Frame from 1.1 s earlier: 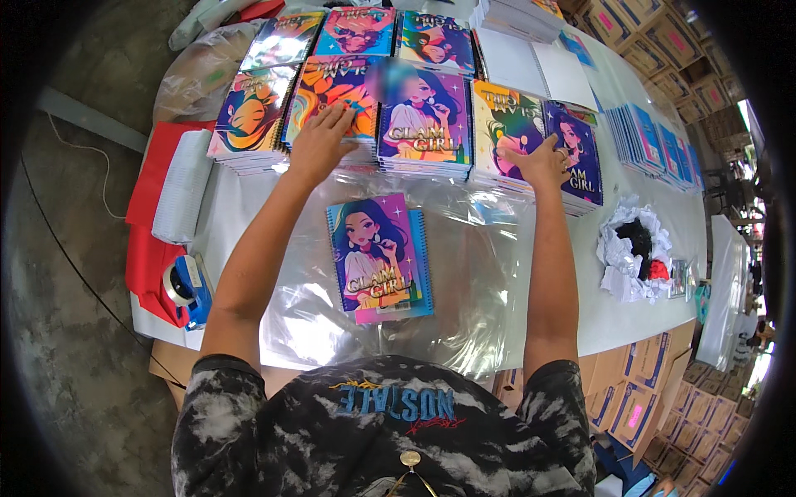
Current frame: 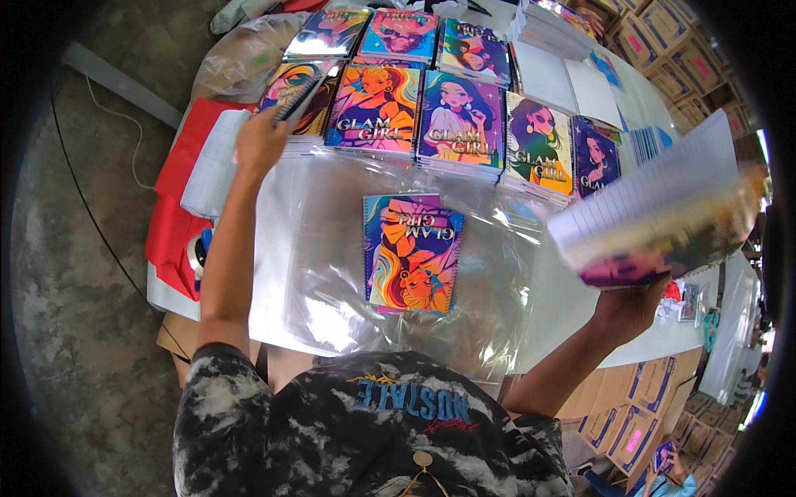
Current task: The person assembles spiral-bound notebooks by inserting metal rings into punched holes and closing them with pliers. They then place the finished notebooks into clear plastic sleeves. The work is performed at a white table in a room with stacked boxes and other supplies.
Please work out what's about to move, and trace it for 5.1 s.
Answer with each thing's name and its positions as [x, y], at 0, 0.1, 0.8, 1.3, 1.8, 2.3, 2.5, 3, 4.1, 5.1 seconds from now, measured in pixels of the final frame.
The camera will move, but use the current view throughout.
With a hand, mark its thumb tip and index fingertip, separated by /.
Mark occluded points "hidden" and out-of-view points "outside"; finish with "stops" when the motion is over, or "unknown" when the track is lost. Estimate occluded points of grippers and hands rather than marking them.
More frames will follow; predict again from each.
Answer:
cream and green Glam Girl notebook: [659, 214] [657, 270] [413, 259] [413, 259] [413, 259] [413, 259] [413, 259] hidden hidden hidden
yellow and dark Glam Girl notebook: [305, 93] [286, 100] [366, 236] [366, 236] [366, 236] [366, 236] [366, 236] hidden hidden hidden
purple and teal Glam Girl notebook: [327, 32] [327, 32] [328, 28] [358, 32] [356, 31] [379, 29] [407, 34] [271, 148] [419, 258] hidden
dark blue multicolour Glam Girl notebook: [474, 48] [474, 48] [471, 43] [528, 62] [665, 205] [653, 300] [676, 336] [423, 262] hidden hidden
pink and light blue Glam Girl notebook: [399, 35] [399, 35] [399, 35] [399, 35] [408, 30] [422, 25] [448, 31] [410, 327] hidden hidden
red and yellow Glam Girl notebook: [545, 75] [545, 75] [545, 75] [545, 75] [545, 75] [545, 75] [545, 75] [545, 75] [540, 78] [420, 255]
left hand: [283, 126]/[279, 107] [277, 141]/[272, 120] [355, 37]/[353, 19] [424, 45]/[395, 36] [425, 46]/[396, 39] [414, 30]/[398, 23] [376, 67]/[370, 56] [282, 226]/[275, 220] [369, 267]/[383, 259] [380, 269]/[346, 230]
right hand: [664, 286]/[666, 253] [647, 297]/[644, 258] [485, 54]/[511, 48] [551, 66]/[552, 71] [666, 264]/[658, 239] [656, 361]/[659, 343] [666, 361]/[665, 337] [453, 273]/[463, 269] [548, 95]/[578, 101] [587, 107]/[591, 102]

